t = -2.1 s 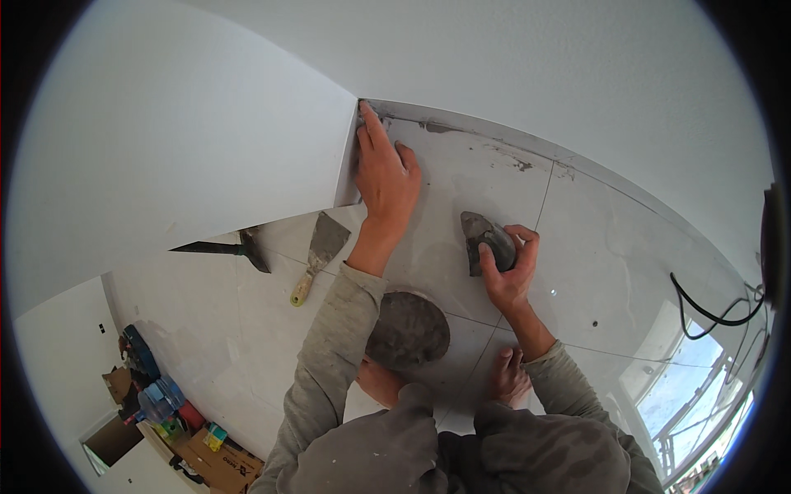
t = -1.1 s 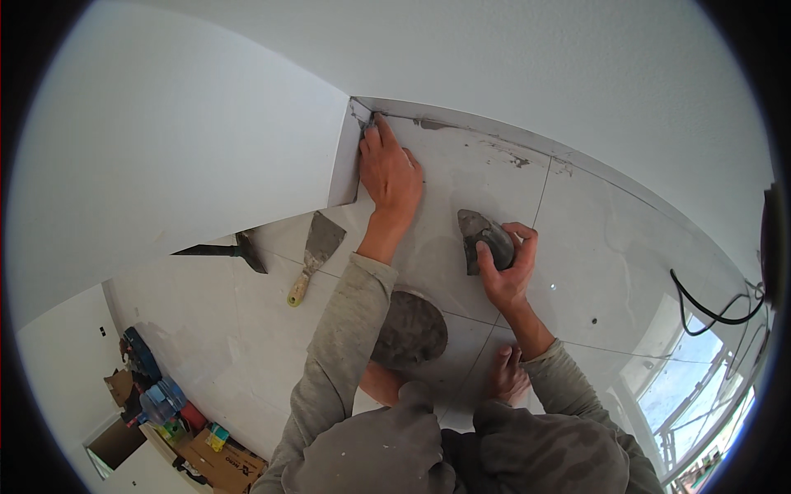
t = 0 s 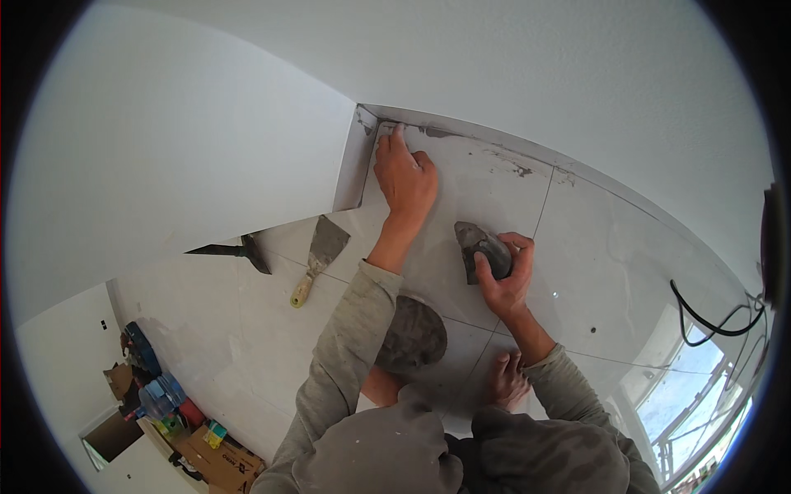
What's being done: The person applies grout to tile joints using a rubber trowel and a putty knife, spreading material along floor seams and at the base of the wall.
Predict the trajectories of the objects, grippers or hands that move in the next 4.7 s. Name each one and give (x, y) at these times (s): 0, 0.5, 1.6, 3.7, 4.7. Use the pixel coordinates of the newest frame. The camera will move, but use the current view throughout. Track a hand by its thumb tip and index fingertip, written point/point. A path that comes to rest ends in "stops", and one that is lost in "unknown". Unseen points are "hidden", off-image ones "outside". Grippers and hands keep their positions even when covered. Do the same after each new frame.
gray rubber grout trowel: (481, 249) (480, 249) (513, 227) (611, 298) (597, 313)
round bowl of gray grout: (413, 333) (413, 333) (413, 333) (471, 302) (567, 314)
left hand: (415, 149)/(398, 124) (406, 138)/(381, 118) (409, 176)/(397, 149) (435, 293)/(438, 283) (611, 267)/(612, 262)
right hand: (478, 252)/(503, 231) (479, 251)/(504, 230) (522, 221)/(527, 205) (623, 307)/(618, 291) (607, 319)/(600, 307)

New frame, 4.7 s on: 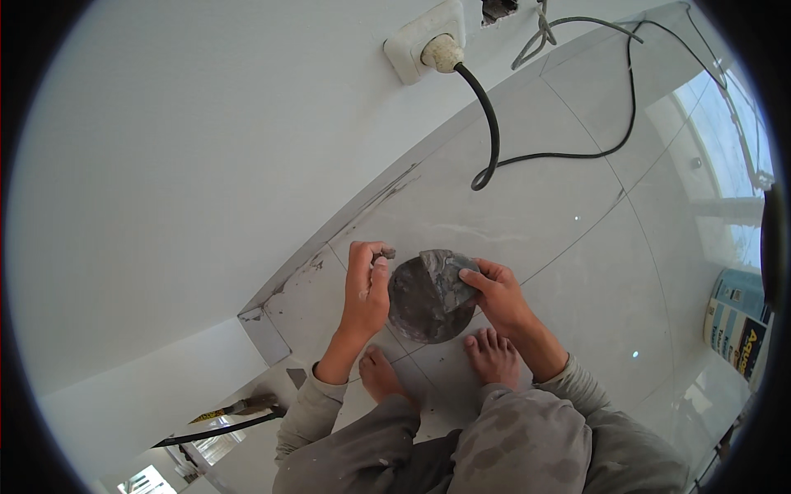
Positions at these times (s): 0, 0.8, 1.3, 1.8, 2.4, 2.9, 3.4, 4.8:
gray rubber grout trowel: (449, 275) (482, 279) (486, 281) (499, 282) (505, 280) (501, 280) (493, 281) (473, 294)
left hand: (386, 259)/(392, 251) (383, 211)/(397, 182) (433, 185)/(447, 149) (413, 194)/(428, 157) (363, 236)/(386, 195) (301, 289)/(315, 254) (346, 253)/(357, 215) (412, 358)/(417, 336)
right hand: (462, 270)/(452, 267) (496, 274)/(488, 269) (500, 274)/(492, 268) (512, 276)/(505, 270) (517, 276)/(510, 267) (514, 276)/(506, 268) (507, 278)/(500, 272) (482, 293)/(480, 280)

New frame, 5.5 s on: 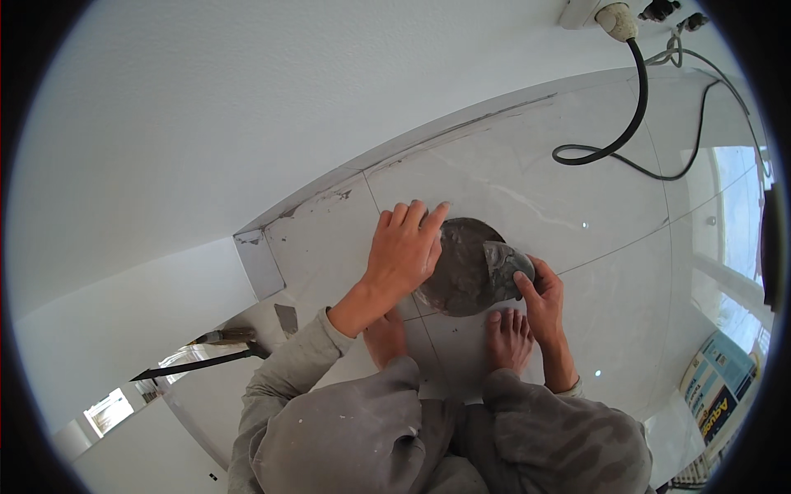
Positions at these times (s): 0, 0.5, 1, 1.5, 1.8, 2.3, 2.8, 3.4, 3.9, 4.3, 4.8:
left hand: (436, 233)/(447, 205) (357, 189)/(394, 154) (296, 232)/(313, 194) (288, 231)/(312, 193) (320, 210)/(350, 171) (368, 198)/(394, 158) (367, 261)/(378, 231) (455, 318)/(452, 306) (326, 209)/(305, 202) (366, 195)/(336, 189) (359, 184)/(328, 185)

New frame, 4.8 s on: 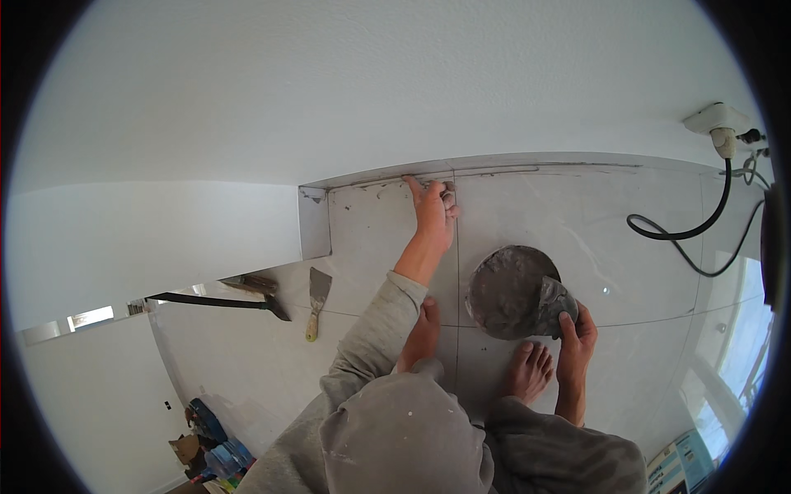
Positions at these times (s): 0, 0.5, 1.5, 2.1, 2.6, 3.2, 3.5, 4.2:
gray rubber grout trowel: (556, 305) (558, 305) (554, 311) (560, 304) (574, 290) (583, 310) (570, 223) (632, 180)
left hand: (445, 181)/(409, 171) (368, 180)/(346, 179) (481, 181)/(467, 160) (493, 185)/(450, 173) (516, 214)/(516, 175) (584, 183)/(609, 167) (492, 199)/(503, 173) (441, 240)/(448, 214)
right hand: (565, 310)/(564, 296) (567, 309)/(566, 295) (564, 313)/(563, 300) (568, 311)/(568, 297) (579, 297)/(583, 281) (591, 316)/(595, 300) (570, 229)/(578, 212) (629, 188)/(639, 177)

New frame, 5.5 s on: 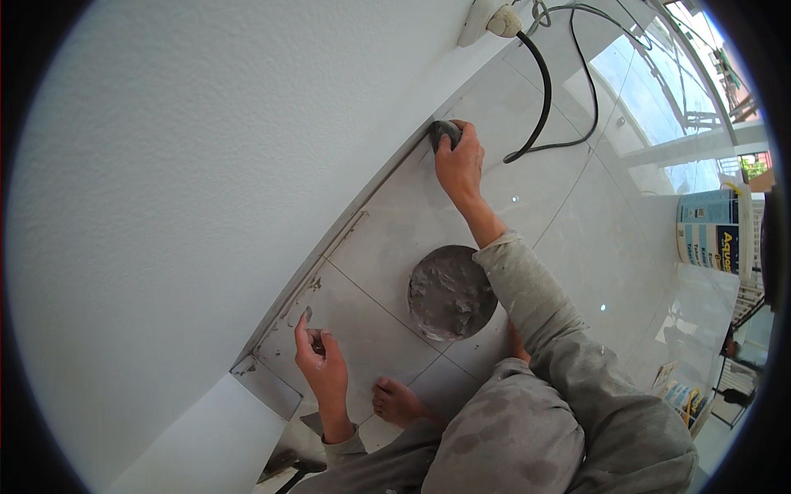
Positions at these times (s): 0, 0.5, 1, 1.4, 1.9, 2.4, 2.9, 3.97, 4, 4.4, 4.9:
gray rubber grout trowel: (444, 133) (373, 218) (327, 271) (382, 279) (507, 294) (465, 229) (337, 265) (258, 355) (259, 353) (273, 341) (269, 344)
left hand: (324, 329)/(307, 309) (321, 328)/(302, 309) (307, 333)/(284, 320) (342, 331)/(323, 312) (428, 319)/(416, 297) (427, 348)/(432, 324) (412, 382)/(413, 358) (380, 442)/(367, 433) (382, 445)/(368, 437) (380, 450)/(363, 444) (379, 448)/(363, 441)
right hand: (446, 133)/(455, 120) (373, 225)/(377, 206) (334, 281)/(330, 261) (392, 272)/(387, 255) (522, 316)/(507, 312) (473, 233)/(465, 207) (343, 277)/(330, 256) (268, 346)/(257, 347) (267, 347)/(256, 348) (280, 347)/(273, 334) (280, 347)/(268, 337)

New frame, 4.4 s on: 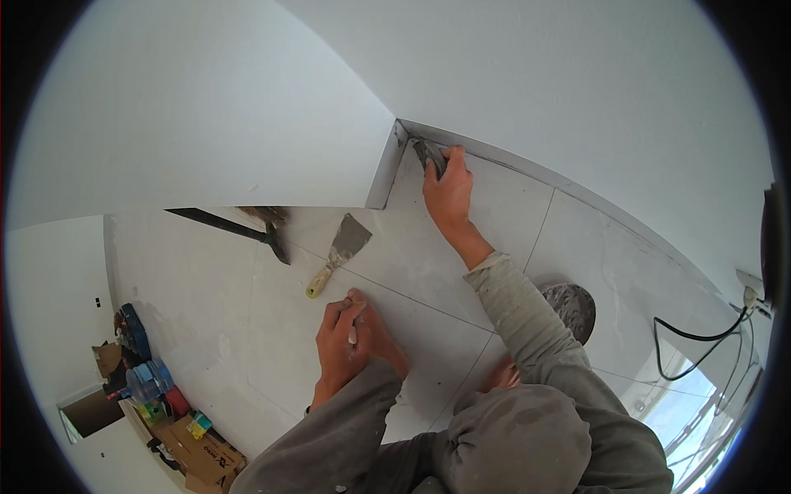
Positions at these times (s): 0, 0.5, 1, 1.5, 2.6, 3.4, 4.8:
gray rubber grout trowel: (430, 157) (422, 153) (414, 137) (423, 143) (577, 230) (572, 369) (399, 200)
left hand: (358, 318)/(361, 299) (358, 316)/(363, 297) (351, 320)/(355, 304) (351, 323)/(353, 304) (369, 308)/(374, 290) (481, 314)/(516, 309) (349, 309)/(355, 283)
right hand: (426, 166)/(439, 155) (423, 166)/(432, 151) (418, 150)/(419, 135) (422, 162)/(418, 158) (587, 246)/(585, 235) (560, 390)/(560, 376) (403, 206)/(404, 191)

